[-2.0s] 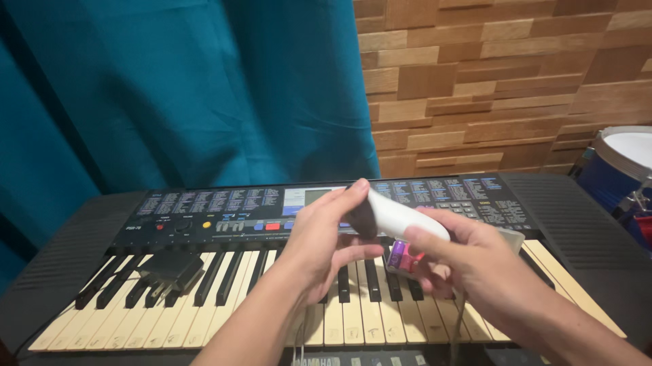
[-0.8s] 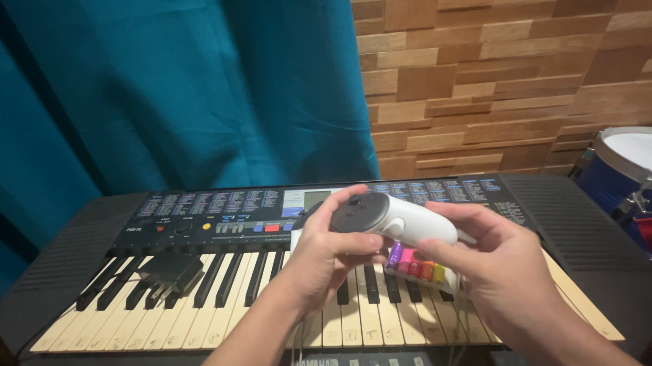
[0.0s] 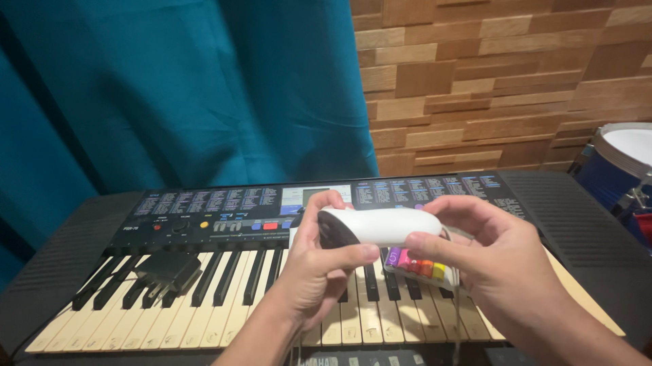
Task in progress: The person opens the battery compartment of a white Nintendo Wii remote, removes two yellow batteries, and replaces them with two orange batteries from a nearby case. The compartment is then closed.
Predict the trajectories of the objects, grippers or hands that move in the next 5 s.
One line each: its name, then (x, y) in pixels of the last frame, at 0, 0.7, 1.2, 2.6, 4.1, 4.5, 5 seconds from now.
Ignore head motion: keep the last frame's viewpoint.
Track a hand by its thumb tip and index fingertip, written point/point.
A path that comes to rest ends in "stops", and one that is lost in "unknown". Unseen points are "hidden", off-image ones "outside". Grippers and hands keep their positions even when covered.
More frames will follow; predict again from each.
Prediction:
white controller with black top: (379, 227) (380, 224) (378, 222) (400, 227) (443, 225) (439, 193) (422, 200)
white battery cover: hidden hidden hidden hidden (476, 220) (468, 187) (446, 195)
left hand: (371, 255)/(342, 207) (390, 257)/(358, 185) (389, 256)/(365, 182) (367, 202)/(416, 248) (412, 237)/(392, 205) (394, 208)/(376, 171) (381, 222)/(369, 187)
right hand: (419, 241)/(423, 216) (427, 248)/(440, 220) (432, 247)/(442, 218) (433, 201)/(428, 167) (466, 261)/(452, 213) (462, 226)/(445, 173) (442, 233)/(440, 163)

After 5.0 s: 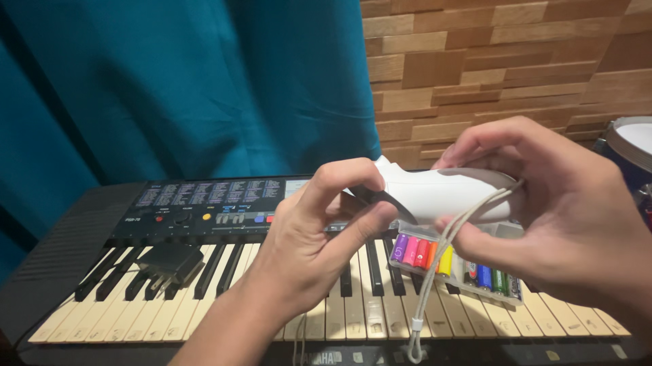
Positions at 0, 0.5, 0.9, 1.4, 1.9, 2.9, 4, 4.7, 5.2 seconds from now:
white controller with black top: (433, 194) (434, 197) (423, 196) (415, 196) (413, 196) (414, 200) (401, 200) (371, 214) (325, 224)
white battery cover: (458, 189) (461, 192) (443, 189) (433, 189) (429, 190) (430, 196) (430, 192) (463, 168) (458, 179)
golden yellow battery: hidden hidden hidden hidden hidden hidden hidden (392, 209) (342, 217)
left hand: (390, 216)/(379, 179) (391, 214)/(385, 179) (378, 211)/(368, 187) (368, 206)/(360, 180) (370, 206)/(356, 179) (370, 212)/(365, 190) (396, 231)/(367, 172) (366, 243)/(339, 198) (323, 251)/(294, 207)
right hand: (452, 228)/(452, 157) (450, 228)/(453, 162) (445, 227)/(436, 175) (434, 230)/(422, 175) (435, 228)/(427, 174) (431, 227)/(424, 177) (431, 226)/(422, 176) (474, 186)/(457, 174) (468, 176)/(448, 181)

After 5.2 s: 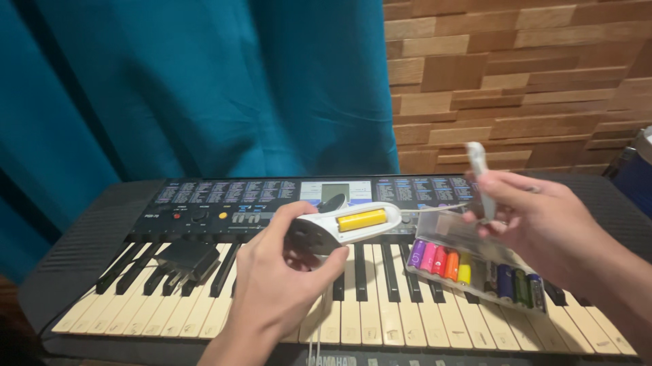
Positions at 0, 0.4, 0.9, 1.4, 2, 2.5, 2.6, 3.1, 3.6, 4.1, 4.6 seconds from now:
white controller with black top: (344, 226) (314, 223) (319, 237) (305, 223) (253, 214) (311, 222) (333, 223) (393, 218) stops
white battery cover: (482, 183) (380, 228) (362, 242) (360, 236) (352, 254) (369, 249) (400, 243) stops
golden yellow battery: (362, 220) (328, 216) (342, 222) (316, 213) (262, 201) (325, 212) (347, 215) (408, 210) (417, 214) (412, 213) (415, 207)
left hand: (342, 252)/(313, 208) (313, 248)/(282, 210) (306, 241)/(294, 220) (318, 238)/(285, 214) (273, 217)/(241, 216) (321, 242)/(292, 217) (341, 244)/(311, 212) (402, 239)/(373, 204) (411, 254)/(383, 221) (405, 241)/(374, 215) (412, 240)/(381, 207)
right hand: (491, 180)/(470, 185) (389, 244)/(387, 227) (362, 248)/(364, 232) (369, 245)/(365, 226) (365, 263)/(359, 241) (396, 244)/(386, 218) (413, 224)/(412, 217) (414, 231)/(424, 198) (414, 237)/(429, 202) (414, 229)/(423, 195) (424, 215)/(435, 210)

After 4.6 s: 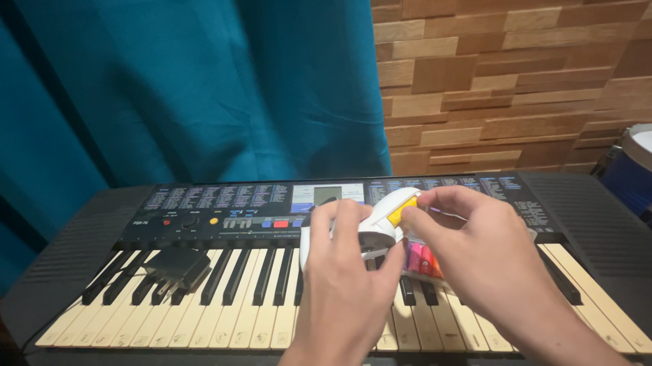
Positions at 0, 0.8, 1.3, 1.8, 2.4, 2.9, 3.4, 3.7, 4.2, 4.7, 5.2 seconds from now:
white controller with black top: (385, 222) (396, 236) (396, 240) (388, 237) (385, 239) (361, 234) (348, 241) (341, 245) (337, 244) (348, 248) (351, 250)
golden yellow battery: (403, 210) (417, 231) (416, 235) (406, 230) (408, 234) (470, 218) (514, 256) (573, 253) (551, 261) (547, 271) (536, 259)
left hand: (399, 244)/(369, 211) (416, 266)/(396, 230) (412, 267)/(382, 224) (407, 255)/(373, 227) (410, 252)/(370, 227) (384, 250)/(347, 241) (371, 250)/(334, 241) (364, 255)/(325, 242) (359, 256)/(324, 243) (371, 258)/(333, 244) (373, 262)/(338, 244)
right hand: (412, 218)/(423, 213) (431, 209)/(421, 224) (436, 214)/(425, 231) (422, 219)/(422, 215) (424, 234)/(424, 225) (485, 229)/(486, 227) (541, 260)/(536, 251) (596, 257)/(595, 251) (569, 274)/(575, 271) (561, 291)/(569, 281) (536, 271)/(545, 258)

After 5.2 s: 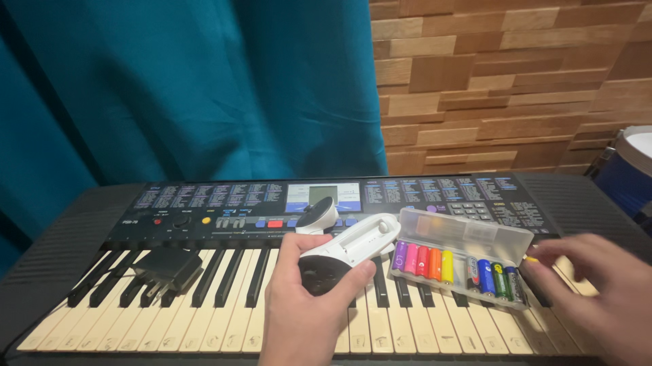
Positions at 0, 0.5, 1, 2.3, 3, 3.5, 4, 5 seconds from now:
white controller with black top: (347, 250) (358, 260) (369, 260) (386, 255) (390, 253) stops
lemon yellow battery: (447, 265) (448, 267) (469, 245) (483, 237) (502, 220) (508, 221) (490, 223) (513, 223)
left hand: (370, 263)/(334, 245) (377, 278)/(341, 251) (387, 281)/(354, 252) (407, 276)/(367, 238) (410, 277)/(372, 245) (420, 280)/(375, 244) (421, 278)/(376, 243) (416, 276)/(374, 242)
right hand: (531, 272)/(540, 259) (447, 282)/(450, 244) (480, 262)/(484, 224) (493, 252)/(482, 229) (522, 229)/(530, 201) (530, 229)/(519, 198) (504, 250)/(505, 196) (538, 257)/(514, 190)

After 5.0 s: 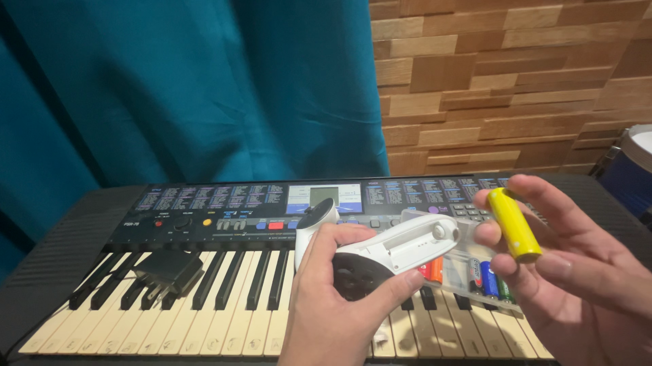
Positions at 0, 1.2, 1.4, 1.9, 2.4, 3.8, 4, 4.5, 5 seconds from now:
lemon yellow battery: (513, 225) (517, 252) (523, 255) (525, 254) (528, 249) (466, 228) (480, 220) (440, 233) (422, 244)
left hand: (417, 278)/(374, 243) (423, 285)/(380, 242) (430, 281)/(384, 240) (423, 283)/(379, 247) (422, 280)/(378, 245) (422, 277)/(380, 248) (416, 272)/(377, 246) (419, 271)/(382, 242) (422, 282)/(378, 244)
right hand: (541, 258)/(515, 190) (499, 259)/(498, 238) (504, 259)/(498, 238) (505, 268)/(527, 205) (511, 264)/(540, 198) (494, 221)/(491, 202) (511, 218)/(506, 201) (471, 236)/(473, 224) (449, 241)/(450, 231)

